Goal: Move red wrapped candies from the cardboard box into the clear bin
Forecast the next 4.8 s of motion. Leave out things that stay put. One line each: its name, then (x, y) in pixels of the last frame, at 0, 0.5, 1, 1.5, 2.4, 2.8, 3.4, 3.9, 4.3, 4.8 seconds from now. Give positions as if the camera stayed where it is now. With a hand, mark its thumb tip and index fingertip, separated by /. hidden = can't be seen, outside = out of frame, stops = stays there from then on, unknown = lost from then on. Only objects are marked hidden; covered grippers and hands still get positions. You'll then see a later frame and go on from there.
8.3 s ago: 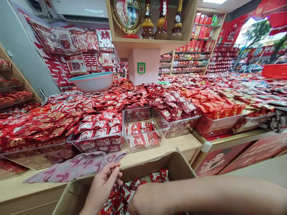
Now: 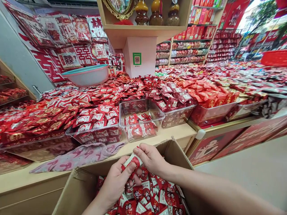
red and white wrapped candy: (132, 164) (131, 159) (134, 164) (136, 161) (139, 117) (141, 115) (142, 118) stops
left hand: (136, 163)/(139, 161) (130, 160)/(126, 152) (134, 165)/(133, 158) (134, 163)/(133, 162) (110, 152)/(110, 149) stops
right hand: (135, 150)/(141, 159) (137, 161)/(136, 149) (138, 157)/(140, 159) (134, 178)/(132, 163) (143, 115)/(143, 115) (144, 110)/(142, 109) (150, 118)/(151, 119) (137, 116)/(137, 115) (136, 118)/(135, 116) (132, 117)/(129, 116)

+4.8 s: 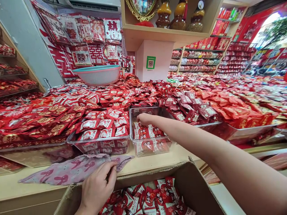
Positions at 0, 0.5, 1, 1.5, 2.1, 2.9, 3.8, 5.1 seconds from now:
left hand: (113, 168)/(116, 164) (113, 168)/(116, 164) (113, 169)/(116, 165) (113, 169)/(116, 164) (113, 168)/(116, 164) (113, 169)/(116, 164) (112, 169)/(116, 164) (119, 177)/(120, 166)
right hand: (142, 125)/(139, 123) (152, 126)/(151, 121) (151, 124)/(151, 122) (147, 124)/(146, 123) (146, 127)/(142, 123) (138, 124)/(136, 123) (137, 126)/(138, 125) outside/(156, 214)

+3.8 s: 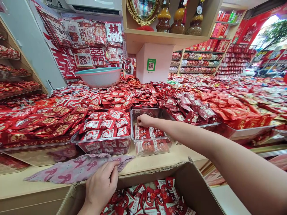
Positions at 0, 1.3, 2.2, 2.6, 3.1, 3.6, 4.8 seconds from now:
red and white wrapped candy: hidden outside outside (159, 208) (155, 203) (153, 197) (145, 190)
left hand: (114, 168)/(118, 163) (121, 175)/(122, 165) (158, 203)/(159, 186) (156, 198)/(158, 182) (151, 200)/(153, 184) (145, 190)/(149, 181) (138, 195)/(131, 167)
right hand: (138, 127)/(139, 125) (153, 214)/(156, 212) (153, 189)/(162, 200) (158, 183)/(166, 194) (160, 180)/(166, 192) (159, 179)/(163, 189) (151, 197)/(147, 177)

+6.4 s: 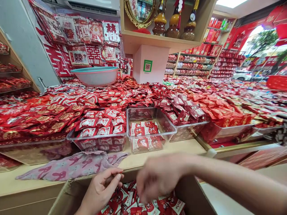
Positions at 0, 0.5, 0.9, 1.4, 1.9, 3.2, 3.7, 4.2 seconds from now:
red and white wrapped candy: hidden hidden (134, 188) (136, 186) (138, 177) (152, 125) (152, 125) hidden
left hand: (123, 176)/(123, 173) (120, 176)/(120, 171) (141, 196)/(139, 175) (142, 193)/(140, 182) (133, 181)/(131, 168) (112, 167)/(111, 158) (113, 167)/(112, 160) (112, 168)/(112, 162)
right hand: (139, 182)/(144, 183) outside/(148, 201) (135, 178)/(140, 177) (142, 170)/(150, 179) (147, 177)/(141, 163) (155, 128)/(152, 124) (150, 123)/(148, 122) (138, 126)/(136, 123)

